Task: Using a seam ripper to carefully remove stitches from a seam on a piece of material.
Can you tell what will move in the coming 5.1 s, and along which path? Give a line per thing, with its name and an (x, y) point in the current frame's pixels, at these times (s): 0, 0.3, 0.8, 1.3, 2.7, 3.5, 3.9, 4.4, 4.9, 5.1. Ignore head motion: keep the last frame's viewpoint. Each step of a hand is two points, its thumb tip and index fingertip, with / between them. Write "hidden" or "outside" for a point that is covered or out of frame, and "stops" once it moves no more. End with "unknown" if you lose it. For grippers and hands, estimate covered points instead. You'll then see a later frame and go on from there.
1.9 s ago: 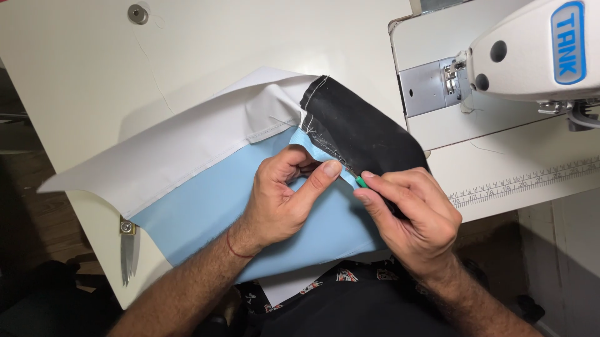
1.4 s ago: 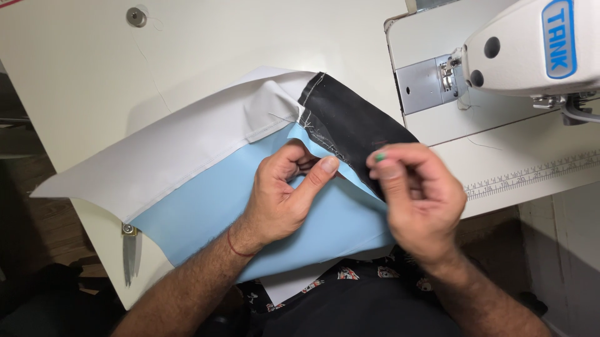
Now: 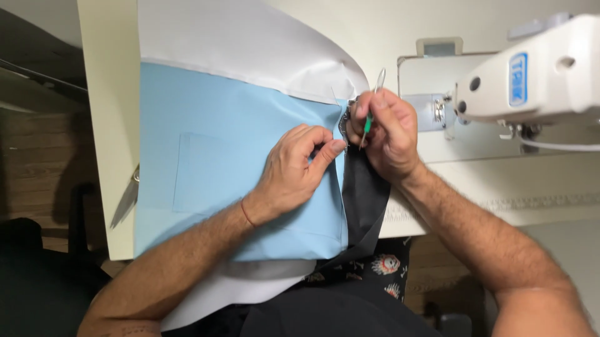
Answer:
green seam ripper with clear cap: (370, 114) (358, 109) (350, 113) (346, 115) (341, 117) (357, 107) (348, 115) (346, 116) (340, 121) (340, 121)
left hand: (341, 141)/(328, 151) (339, 137)/(323, 153) (339, 135)/(326, 153) (340, 134)/(327, 152) (334, 137)/(323, 152) (343, 152)/(325, 163) (338, 151)/(322, 165) stops
right hand: (379, 93)/(359, 110) (362, 93)/(349, 113) (349, 92)/(340, 114) (341, 98)/(341, 121) (333, 111)/(335, 83) (356, 93)/(356, 69) (347, 101)/(345, 74) (342, 105)/(343, 74) (332, 113)/(333, 80) (332, 113)/(334, 78)

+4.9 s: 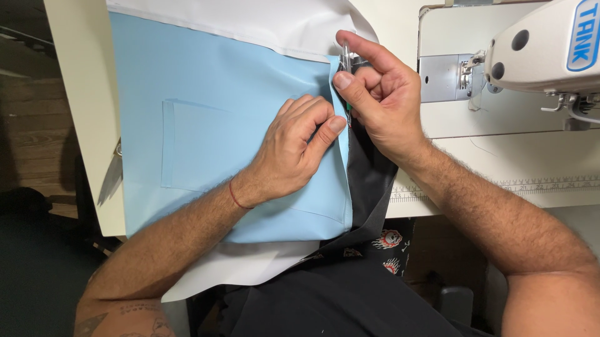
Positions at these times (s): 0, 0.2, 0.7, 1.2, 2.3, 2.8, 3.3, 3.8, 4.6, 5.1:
green seam ripper with clear cap: (348, 86) (348, 87) (349, 89) (361, 81) (354, 89) (359, 82) (353, 87) (358, 82) (354, 85) (351, 91)
right hand: (339, 77)/(341, 35) (338, 77)/(342, 33) (337, 81)/(343, 44) (354, 65)/(362, 30) (344, 77)/(352, 43) (353, 69)/(363, 26) (344, 76)/(349, 38) (353, 70)/(361, 29) (344, 75)/(353, 31) (342, 82)/(345, 42)

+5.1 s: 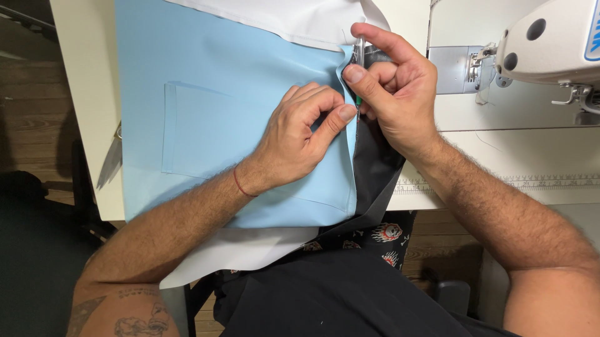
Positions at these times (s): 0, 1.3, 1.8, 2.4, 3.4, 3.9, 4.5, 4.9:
green seam ripper with clear cap: (359, 80) (372, 68) (367, 75) (366, 77) (359, 84) (382, 72) (415, 87) (417, 83)
blue, white and black sewn fabric piece: (255, 110) (260, 109) (260, 109) (260, 109) (260, 109) (265, 109) (263, 105) (272, 88)
left hand: (351, 110)/(335, 124) (343, 113)/(326, 127) (345, 113)/(327, 126) (347, 115)/(328, 126) (349, 115)/(333, 126) (350, 132)/(334, 137) (360, 140)/(362, 99) (372, 111)/(359, 109)
right hand: (350, 69)/(355, 28) (377, 55)/(380, 13) (364, 67)/(379, 20) (361, 68)/(384, 19) (342, 79)/(359, 42) (387, 47)/(391, 20) (432, 65)/(445, 47) (437, 57)/(416, 62)

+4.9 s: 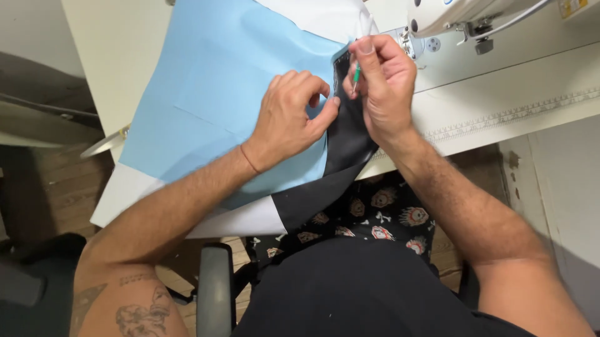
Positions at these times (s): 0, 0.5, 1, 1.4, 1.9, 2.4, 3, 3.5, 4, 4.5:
green seam ripper with clear cap: (357, 67) (360, 66) (355, 68) (352, 73) (352, 77) (349, 75) (354, 77) (351, 78) stops
blue, white and black sewn fabric piece: (251, 103) (252, 94) (256, 92) (255, 93) (254, 94) stops
right hand: (362, 43)/(352, 53) (367, 48)/(359, 60) (353, 50)/(355, 64) (345, 57)/(364, 35) (347, 58)/(367, 37) (340, 57)/(354, 40) (352, 54)/(366, 42) (345, 57)/(361, 45) (339, 61)/(353, 48) (341, 61)/(357, 46)

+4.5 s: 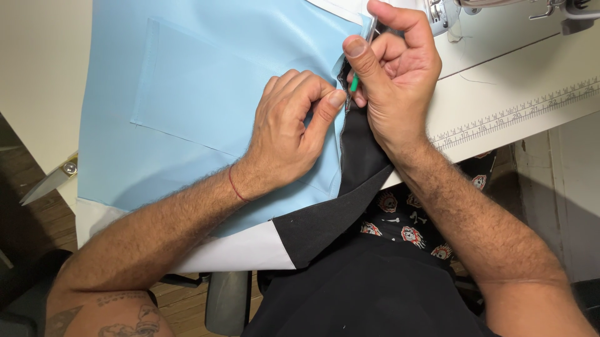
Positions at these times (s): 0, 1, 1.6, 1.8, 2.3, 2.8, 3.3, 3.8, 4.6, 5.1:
green seam ripper with clear cap: (361, 66) (361, 63) (359, 67) (362, 65) (354, 68) (351, 73) (356, 76) (360, 70) (354, 75) (351, 80)
left hand: (337, 93)/(328, 112) (341, 111)/(325, 122) stops
right hand: (350, 39)/(372, 12) (360, 29)/(369, 7) (355, 33)/(366, 13) (361, 30)/(369, 9) (344, 38)/(355, 14) (336, 48)/(352, 20) (345, 42)/(360, 25) (355, 35)/(369, 17) (340, 43)/(356, 25) (335, 49)/(350, 29)

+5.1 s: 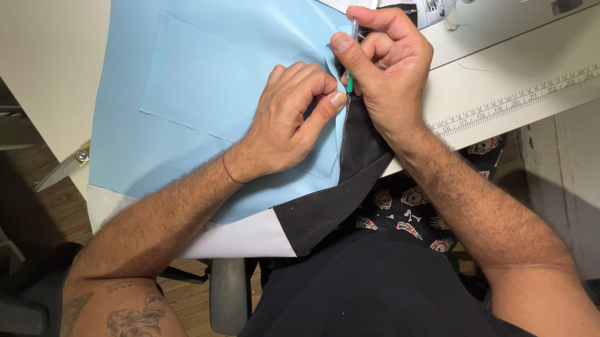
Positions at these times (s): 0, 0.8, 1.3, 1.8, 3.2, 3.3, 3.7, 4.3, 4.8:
green seam ripper with clear cap: (352, 67) (374, 56) (368, 67) (363, 65) (362, 74) (358, 78) (391, 64) (363, 75) (376, 79)
left hand: (339, 93)/(327, 108) (339, 89)/(322, 108) (340, 108)/(317, 121) (338, 105)/(318, 117) (338, 105)/(319, 118) (338, 104)/(320, 117) (342, 125)/(321, 131) stops
right hand: (336, 37)/(351, 16) (390, 8)/(388, 13) (377, 30)/(376, 19) (373, 31)/(375, 12) (366, 38)/(366, 23) (359, 41)/(362, 26) (390, 48)/(404, 3) (359, 59)/(355, 52) (386, 60)/(378, 72)

